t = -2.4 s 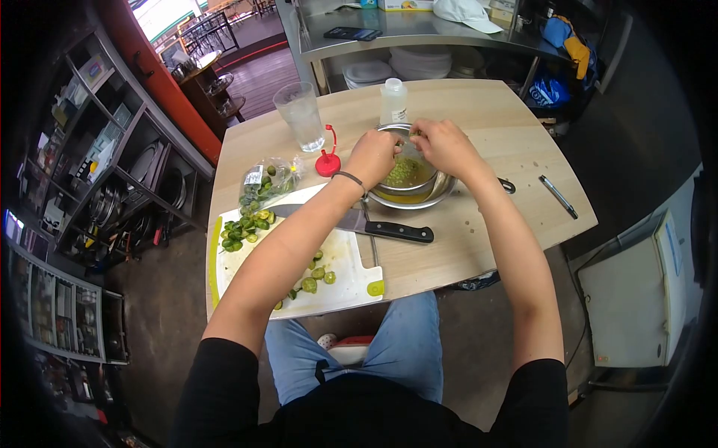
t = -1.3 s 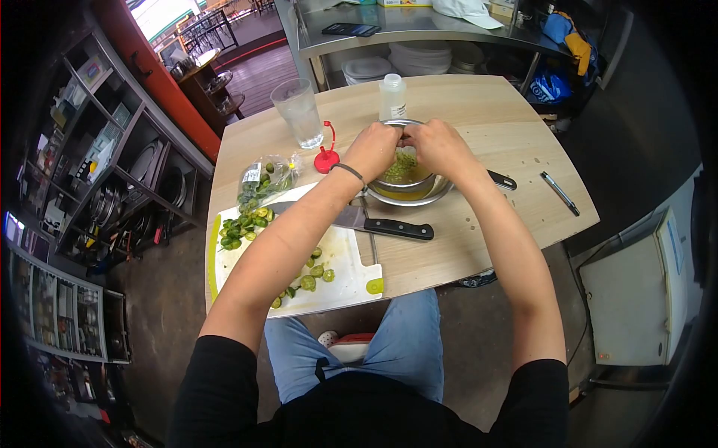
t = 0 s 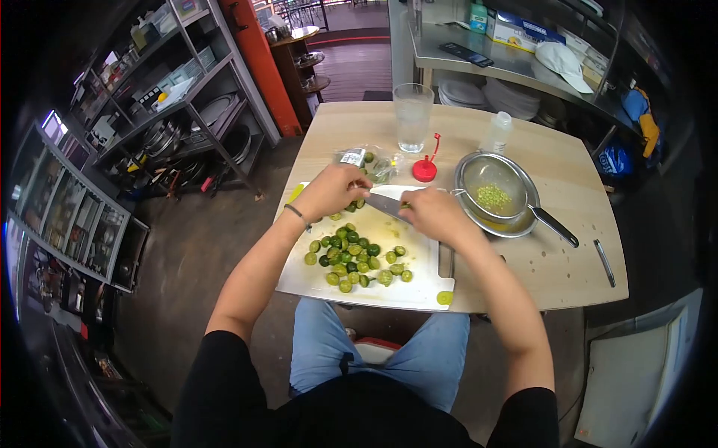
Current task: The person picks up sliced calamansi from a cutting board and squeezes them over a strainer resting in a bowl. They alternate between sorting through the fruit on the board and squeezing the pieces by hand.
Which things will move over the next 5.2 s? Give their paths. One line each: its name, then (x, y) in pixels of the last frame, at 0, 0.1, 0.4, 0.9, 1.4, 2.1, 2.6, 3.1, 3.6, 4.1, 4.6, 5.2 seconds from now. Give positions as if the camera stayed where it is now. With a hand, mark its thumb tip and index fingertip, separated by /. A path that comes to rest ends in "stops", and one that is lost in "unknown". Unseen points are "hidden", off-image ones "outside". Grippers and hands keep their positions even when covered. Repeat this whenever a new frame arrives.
calamansi half: (361, 190) (349, 201) (342, 204) hidden hidden hidden hidden hidden hidden hidden hidden hidden
calamansi half: (404, 206) (371, 206) (367, 213) (367, 213) (367, 213) hidden hidden hidden hidden hidden hidden hidden
calamansi half: (397, 269) (397, 269) (397, 269) (392, 256) (405, 251) (392, 233) (399, 232) (463, 183) (498, 175) (495, 176) (501, 165) (489, 167)
calamansi half: (390, 256) (390, 256) (390, 256) (390, 256) (390, 256) (390, 256) (407, 241) (476, 187) (504, 180) (502, 178) (510, 169) (499, 170)
dark green calamansi half: (406, 276) (406, 276) (406, 276) (409, 257) (412, 261) (417, 265) stops
left hand: (368, 190)/(368, 183) (350, 199)/(350, 191) (342, 209)/(342, 199) (393, 264)/(392, 248) (406, 252)/(401, 244) (392, 229)/(391, 223) (394, 229)/(398, 224) (464, 187)/(463, 168) (502, 176)/(501, 169) (493, 175)/(496, 173) (500, 165)/(505, 162) (494, 172)/(500, 172)
right hand: (403, 213)/(408, 203) (373, 213)/(377, 202) (393, 243)/(396, 233) (420, 256)/(416, 247) (416, 273)/(418, 258) (405, 261)/(407, 251) (407, 250)/(411, 230) (475, 194)/(478, 177) (508, 184)/(509, 182) (511, 182)/(508, 179) (511, 172)/(511, 166) (510, 177)/(509, 176)

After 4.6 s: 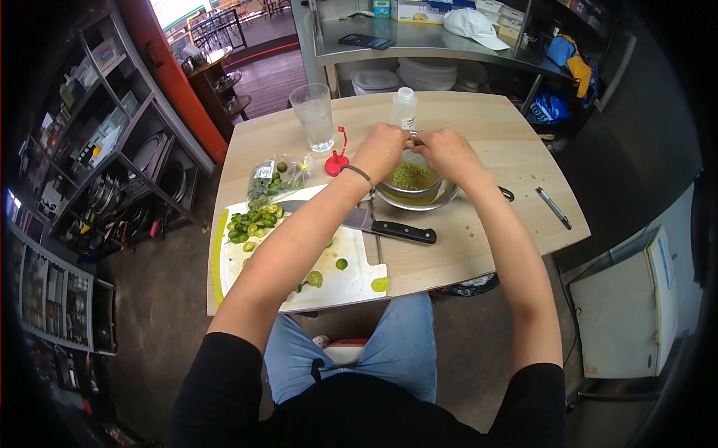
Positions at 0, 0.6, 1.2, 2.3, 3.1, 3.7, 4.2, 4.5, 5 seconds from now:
calamansi half: (406, 140) (391, 145) (373, 152) hidden hidden hidden hidden hidden hidden
calamansi half: (416, 141) (403, 146) (388, 151) hidden hidden hidden hidden hidden hidden
calamansi half: (324, 243) (324, 243) (324, 243) (314, 236) (330, 245) (406, 151) (409, 147) (414, 159) (243, 213)
dark green calamansi half: hidden hidden hidden hidden hidden hidden (282, 243) (287, 252) (286, 273)
left hand: (405, 141)/(411, 136) (402, 149)/(409, 147) (372, 152)/(376, 146) (267, 245)/(263, 237) (278, 243)/(282, 231) (286, 237)/(286, 223) (284, 250)/(285, 235) (292, 260)/(288, 239) (293, 279)/(291, 263)
right hand: (418, 144)/(418, 138) (420, 149)/(419, 148) (384, 155)/(384, 148) (324, 247)/(328, 234) (337, 248)/(332, 238) (411, 151)/(406, 149) (415, 145)/(409, 143) (420, 155)/(419, 153) (248, 214)/(250, 204)

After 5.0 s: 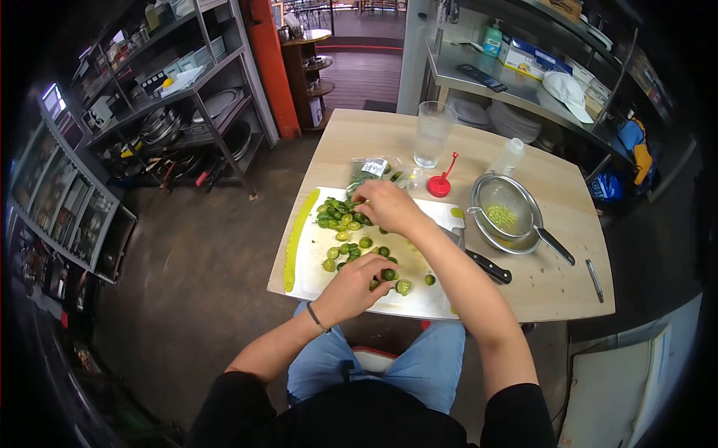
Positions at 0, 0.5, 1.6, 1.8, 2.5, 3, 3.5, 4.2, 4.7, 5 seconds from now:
dark green calamansi half: (387, 274) (400, 217) (516, 199) (517, 200) (518, 201) (519, 203) (352, 187) (335, 204) hidden hidden
dark green calamansi half: (430, 279) (430, 279) (430, 279) (430, 279) (430, 279) (430, 279) (430, 279) (441, 272) (519, 203) (516, 198)
left hand: (392, 282)/(396, 266) (402, 219)/(396, 205) (504, 200)/(508, 197) (505, 199)/(511, 194) (514, 196)/(514, 193) (508, 200)/(515, 197) (346, 184)/(347, 179) (339, 211)/(338, 201) (372, 236)/(370, 227) (378, 242)/(375, 237)
right hand: (357, 204)/(359, 195) (411, 233)/(405, 211) (525, 204)/(523, 205) (528, 206)/(524, 202) (529, 203)/(526, 201) (524, 207)/(523, 201) (441, 261)/(443, 250) (444, 275)/(443, 267) (519, 201)/(518, 196) (520, 200)/(516, 196)

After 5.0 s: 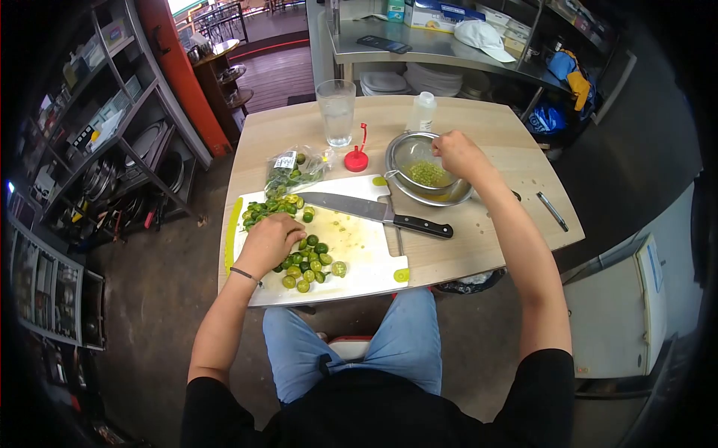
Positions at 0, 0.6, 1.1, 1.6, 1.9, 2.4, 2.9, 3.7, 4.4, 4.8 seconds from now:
dark green calamansi half: (436, 150) (346, 175) hidden hidden hidden hidden hidden hidden hidden hidden
calamansi half: (301, 235) (286, 235) (262, 197) (414, 153) (425, 155) (429, 154) (406, 161) (298, 211) hidden hidden
large calamansi half: (339, 269) (339, 269) (339, 269) (339, 269) (339, 269) (339, 269) (339, 269) (351, 249) (440, 149) (432, 151)
left hand: (302, 232)/(299, 228) (290, 238)/(291, 229) (248, 189)/(261, 182) (416, 153)/(416, 145) (425, 155)/(426, 151) (423, 152)/(428, 151) (406, 162)/(407, 157) (297, 222)/(299, 203) (307, 255)/(308, 238) (300, 253)/(301, 237)
right hand: (442, 151)/(436, 148) (347, 175)/(345, 169) (330, 181)/(329, 175) (365, 254)/(364, 251) (365, 254)/(364, 254) (366, 255)/(365, 254) (359, 265)/(357, 255) (348, 253)/(353, 239) (440, 150)/(437, 142) (432, 152)/(432, 149)

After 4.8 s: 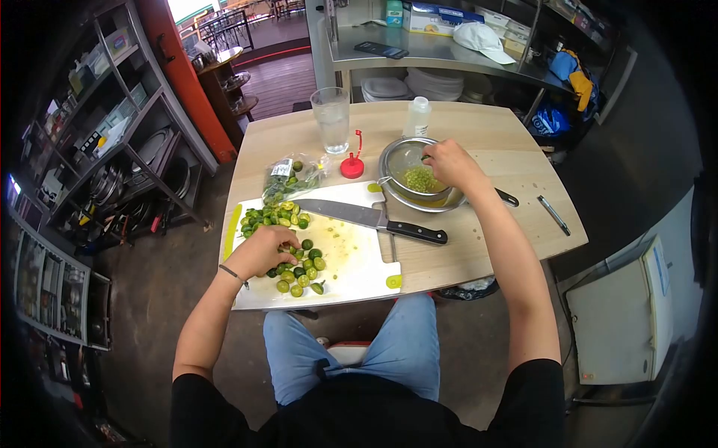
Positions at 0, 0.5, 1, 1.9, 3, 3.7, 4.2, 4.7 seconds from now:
large calamansi half: (426, 157) (425, 152) (426, 156) (435, 154) (435, 157) (286, 210) hidden hidden
calamansi half: (291, 249) (289, 244) (394, 154) (427, 157) (419, 157) (269, 193) (266, 199) (423, 148)
calamansi half: hidden hidden hidden hidden hidden (288, 235) (287, 236) (433, 147)
left hand: (294, 259)/(296, 243) (293, 253)/(295, 238) (397, 161)/(397, 147) (425, 156)/(422, 155) (421, 162)/(420, 153) (276, 195)/(274, 184) (271, 200)/(270, 192) (424, 152)/(426, 148)
right hand: (426, 157)/(426, 154) (428, 152)/(424, 146) (427, 155)/(422, 152) (441, 153)/(437, 150) (437, 158)/(438, 155) (287, 215)/(290, 208) (289, 232)/(291, 227) (437, 147)/(434, 141)

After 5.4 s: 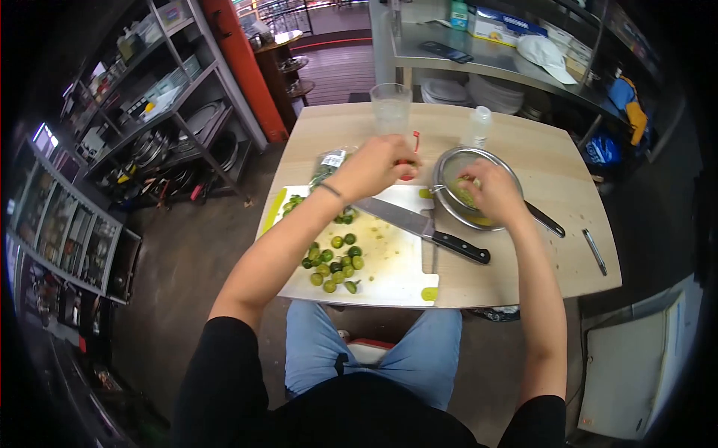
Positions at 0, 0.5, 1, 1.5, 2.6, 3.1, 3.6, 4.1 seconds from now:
calamansi half: (408, 165) (306, 200) hidden hidden hidden hidden hidden hidden
calamansi half: (467, 181) (327, 196) hidden hidden hidden hidden hidden hidden
dark green calamansi half: (350, 239) (350, 239) (349, 237) (451, 171) (492, 168) (493, 167) (493, 163) (489, 172)
calamansi half: (337, 242) (337, 242) (337, 241) (341, 224) (481, 168) (481, 164) (483, 160) (480, 169)
left hand: (415, 167)/(417, 161) (312, 204)/(312, 191) (329, 238)/(329, 225) (338, 230)/(344, 216) (480, 168)/(482, 166) (481, 165)/(483, 163) (483, 161)/(480, 160) (472, 169)/(476, 170)
right hand: (465, 180)/(465, 174) (329, 201)/(331, 194) (354, 238)/(355, 231) (450, 178)/(445, 164) (497, 173)/(494, 170) (496, 172)/(495, 167) (498, 166)/(499, 165) (500, 180)/(492, 173)

